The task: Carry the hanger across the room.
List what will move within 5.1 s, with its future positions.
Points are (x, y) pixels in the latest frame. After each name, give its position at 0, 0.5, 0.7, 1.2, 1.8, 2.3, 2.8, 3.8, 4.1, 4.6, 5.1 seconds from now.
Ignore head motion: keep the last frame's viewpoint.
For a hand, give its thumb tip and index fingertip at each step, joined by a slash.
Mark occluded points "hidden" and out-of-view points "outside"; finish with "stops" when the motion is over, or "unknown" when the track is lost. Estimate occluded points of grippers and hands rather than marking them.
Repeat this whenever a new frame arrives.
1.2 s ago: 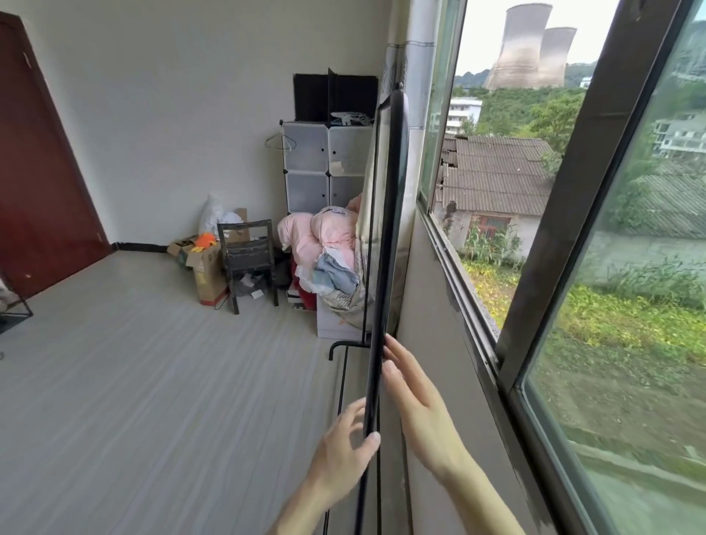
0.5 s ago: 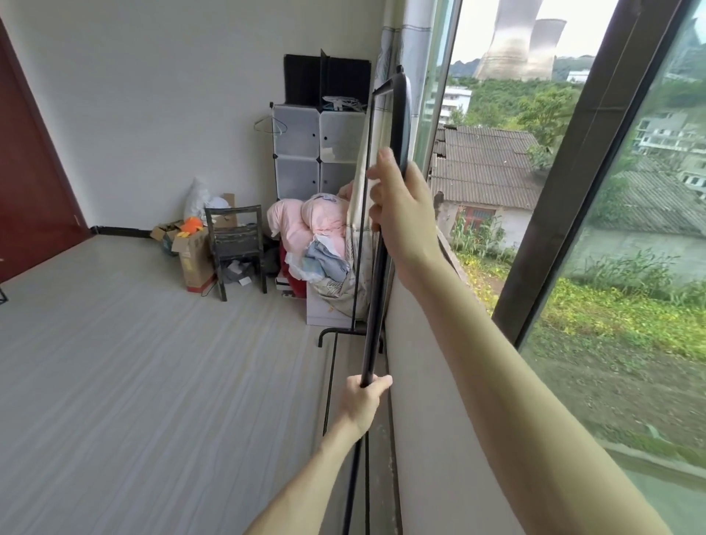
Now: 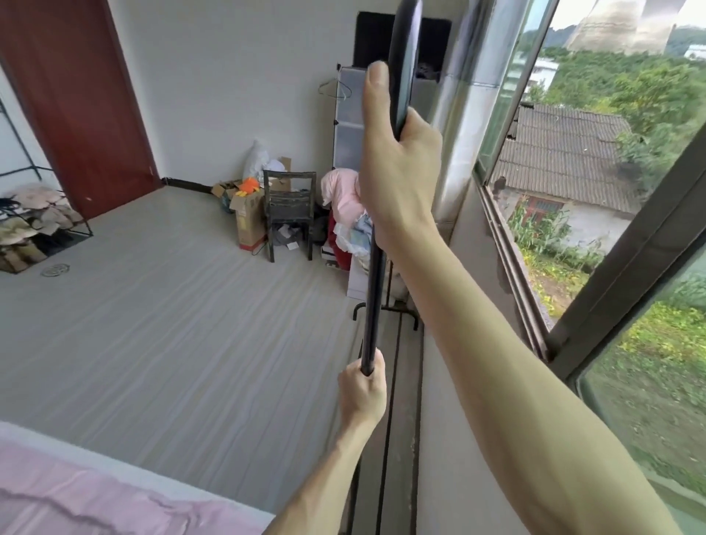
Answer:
black metal clothes rack: (376, 276) (337, 266) (341, 259) (315, 220) (267, 199) (247, 177) (165, 146) (25, 103) outside outside outside
left hand: (378, 352)/(369, 389) (351, 339)/(344, 375) (355, 330)/(349, 365) (330, 285)/(330, 315) (284, 261)/(289, 290) (253, 244)/(269, 254) (182, 212)/(192, 220) (54, 165)/(71, 163) (6, 156)/(19, 156) outside outside
right hand: (372, 83)/(397, 149) (300, 74)/(342, 135) (309, 87)/(353, 135) (276, 87)/(308, 110) (222, 71)/(247, 91) (208, 63)/(245, 84) (116, 49)/(149, 66) outside outside outside outside

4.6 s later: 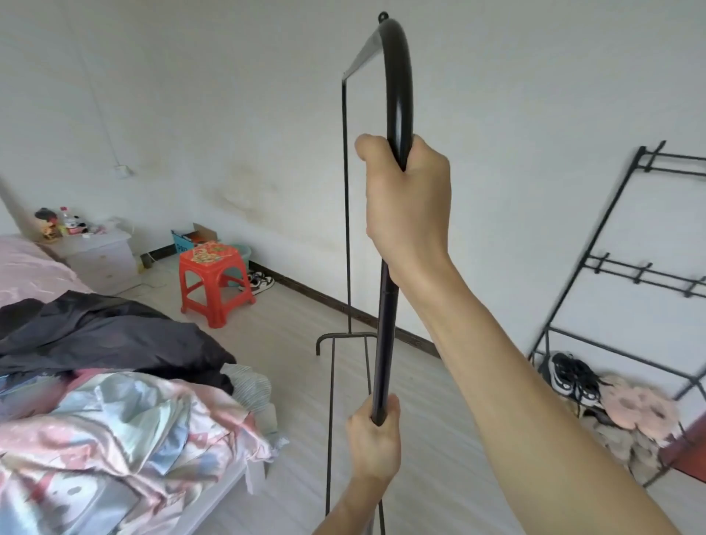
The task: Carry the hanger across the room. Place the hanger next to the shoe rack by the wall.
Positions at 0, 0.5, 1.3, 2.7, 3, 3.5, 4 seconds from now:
black metal clothes rack: (387, 309) (440, 232) (522, 198) (615, 191) (625, 193) (614, 190) (613, 202)
left hand: (392, 396)/(382, 425) (433, 300)/(437, 313) (508, 253)/(507, 259) (599, 236)/(586, 239) (609, 238)/(596, 242) (601, 234)/(591, 242) (597, 241)/(590, 244)
right hand: (367, 148)/(400, 172) (440, 134)/(460, 146) (531, 132)/(542, 138) (628, 139)/(627, 148) (640, 142)/(645, 152) (628, 137)/(638, 147) (636, 149)/(634, 156)

